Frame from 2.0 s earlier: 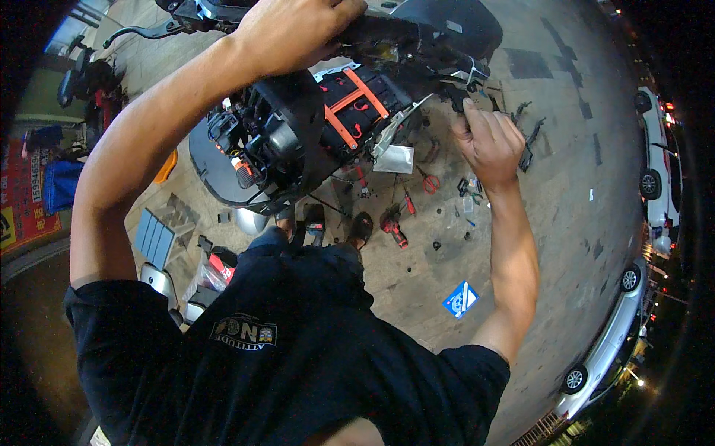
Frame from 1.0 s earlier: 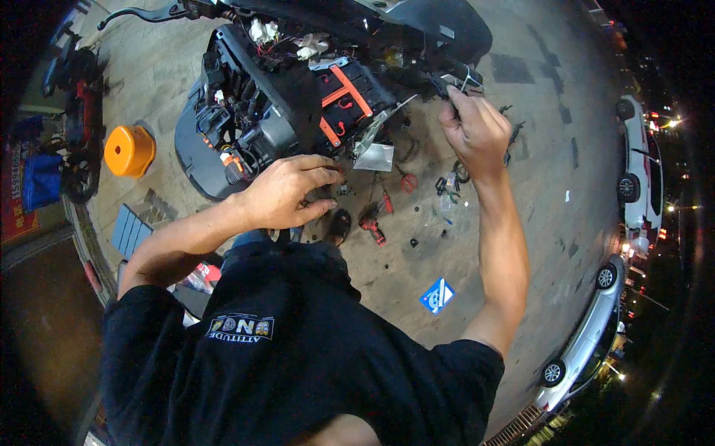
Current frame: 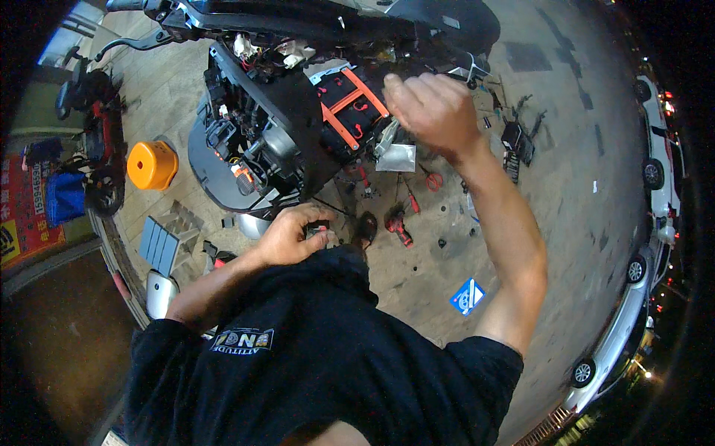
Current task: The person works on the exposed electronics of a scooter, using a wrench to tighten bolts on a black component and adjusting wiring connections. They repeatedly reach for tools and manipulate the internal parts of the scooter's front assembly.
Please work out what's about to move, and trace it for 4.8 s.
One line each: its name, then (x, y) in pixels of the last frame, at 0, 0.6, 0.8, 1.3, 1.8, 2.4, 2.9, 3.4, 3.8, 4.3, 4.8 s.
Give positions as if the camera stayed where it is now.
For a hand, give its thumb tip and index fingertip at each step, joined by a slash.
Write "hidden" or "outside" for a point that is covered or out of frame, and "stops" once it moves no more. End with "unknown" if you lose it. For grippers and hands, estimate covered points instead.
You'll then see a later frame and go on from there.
small black rectangular cover: (388, 80) (383, 135) (393, 133) (402, 92) (388, 55) (380, 50) (379, 51) (379, 48) (376, 51) (386, 55) (381, 49)
small metal wrench: hidden (321, 247) (323, 247) (323, 244) (314, 245) (314, 247) (314, 247) (312, 249) (308, 223) hidden hidden
left hand: (330, 237)/(331, 219) (325, 255)/(327, 240) (328, 258)/(329, 241) (327, 253)/(326, 237) (318, 253)/(319, 239) (318, 255)/(318, 243) (318, 255)/(316, 241) (319, 254)/(319, 240) (322, 223)/(324, 207) (368, 59)/(354, 65) (366, 57)/(356, 53)
right hand: (401, 98)/(397, 82) (393, 151)/(393, 142) (402, 152)/(402, 144) (409, 109)/(406, 97) (395, 75)/(393, 63) (385, 68)/(383, 55) (381, 68)/(382, 52) (380, 65)/(380, 50) (381, 61)/(384, 48) (399, 69)/(406, 52) (390, 64)/(397, 44)

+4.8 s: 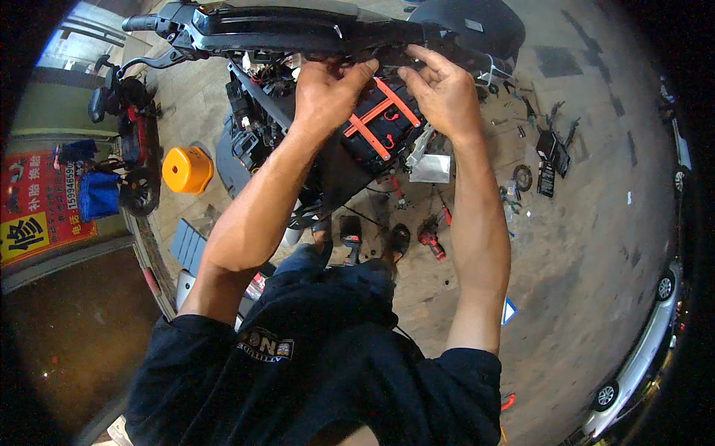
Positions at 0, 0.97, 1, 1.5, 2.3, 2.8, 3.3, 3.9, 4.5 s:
small metal wrench: hidden hidden hidden hidden (305, 242) (264, 234) (229, 219) (241, 256) hidden
left hand: (376, 66)/(367, 62) (366, 64)/(362, 60) (367, 65)/(362, 62) (363, 68)/(363, 64) (304, 246)/(307, 240) (263, 233)/(268, 233) (229, 215)/(236, 218) (244, 257)/(244, 257) (239, 318)/(238, 313)
right hand: (404, 72)/(410, 50) (405, 71)/(408, 51) (405, 71)/(409, 51) (406, 78)/(407, 50) (397, 168)/(392, 152) (380, 252)/(383, 245) (315, 281)/(319, 272) (315, 305)/(321, 300) (342, 340)/(348, 333)

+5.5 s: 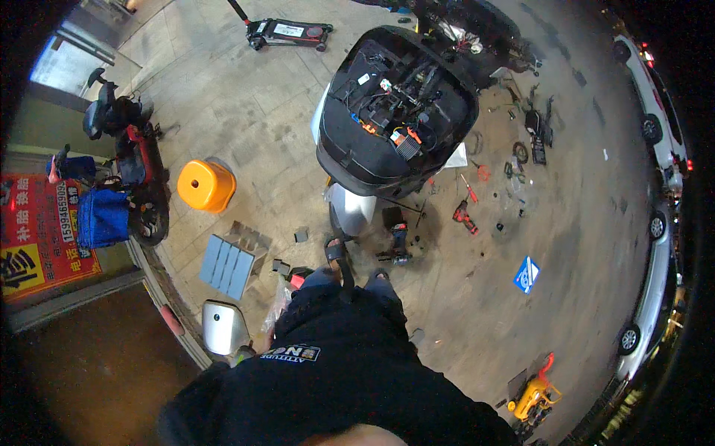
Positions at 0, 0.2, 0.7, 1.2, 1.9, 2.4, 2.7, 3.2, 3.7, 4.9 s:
left hand: (269, 329)/(272, 329) (271, 326)/(274, 326) (266, 303)/(269, 305) (290, 330)/(295, 326) (244, 161)/(238, 143) outside outside outside outside outside
right hand: (406, 341)/(414, 333) (396, 346)/(404, 338) (415, 317)/(422, 310) (433, 300)/(440, 290) (430, 275)/(437, 269) (365, 270)/(372, 266) (376, 273)/(380, 270) (359, 253)/(363, 251) stops

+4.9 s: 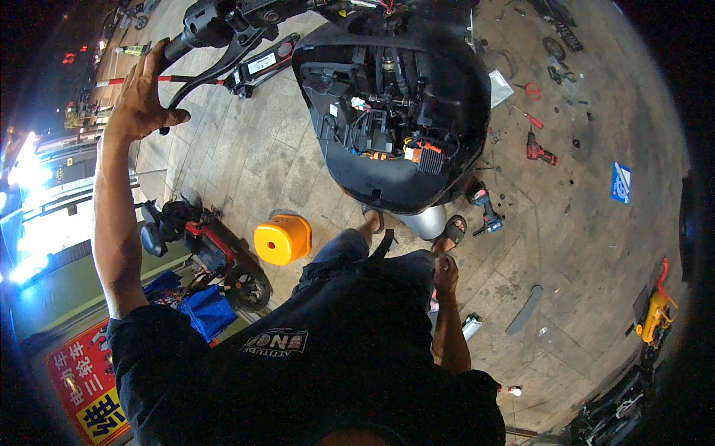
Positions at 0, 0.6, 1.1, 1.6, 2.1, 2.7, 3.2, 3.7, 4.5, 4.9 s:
left hand: (177, 112)/(166, 39) (177, 102)/(169, 39) (173, 100)/(168, 40) (171, 99)/(168, 39) (169, 99)/(164, 40) (167, 99)/(162, 41) (168, 98)/(164, 42) (170, 94)/(165, 41) (176, 106)/(167, 37) (176, 105)/(167, 34)
right hand: (437, 258)/(441, 254) (436, 260)/(439, 255) (424, 248)/(430, 241) (354, 161)/(370, 122) (352, 177)/(363, 138) (353, 178)/(361, 143) stops

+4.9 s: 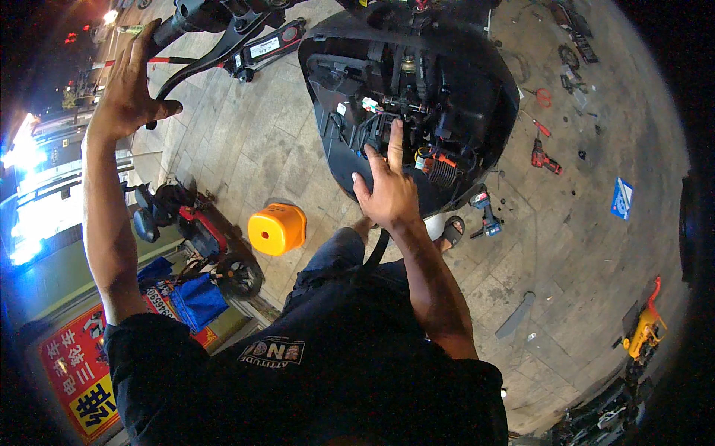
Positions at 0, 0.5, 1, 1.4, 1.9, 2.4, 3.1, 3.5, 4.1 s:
right hand: (360, 177)/(373, 147) (360, 176)/(374, 146) (360, 175)/(375, 145) (360, 174)/(375, 145) (361, 172)/(373, 144) (361, 173)/(374, 145) (365, 170)/(377, 140) (378, 169)/(389, 144) (390, 167)/(392, 155)

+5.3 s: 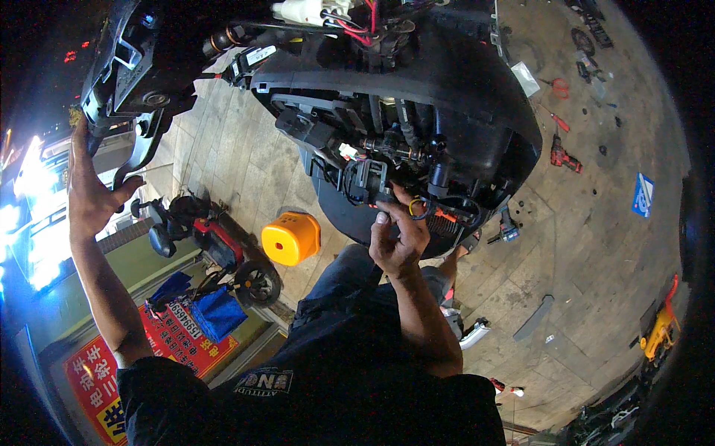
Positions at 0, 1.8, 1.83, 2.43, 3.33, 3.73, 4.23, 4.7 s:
left hand: (128, 178)/(88, 116) (131, 165)/(97, 100) (131, 165)/(97, 100) (130, 163)/(96, 99) (127, 159)/(97, 99) (129, 153)/(97, 96) (142, 150)/(95, 95) (149, 159)/(97, 96)
right hand: (380, 215)/(379, 203) (386, 206)/(386, 197) (386, 206)/(386, 196) (385, 208)/(385, 199) (385, 207)/(384, 199) (385, 205)/(385, 197) (378, 210)/(378, 192) (395, 190)/(394, 175)

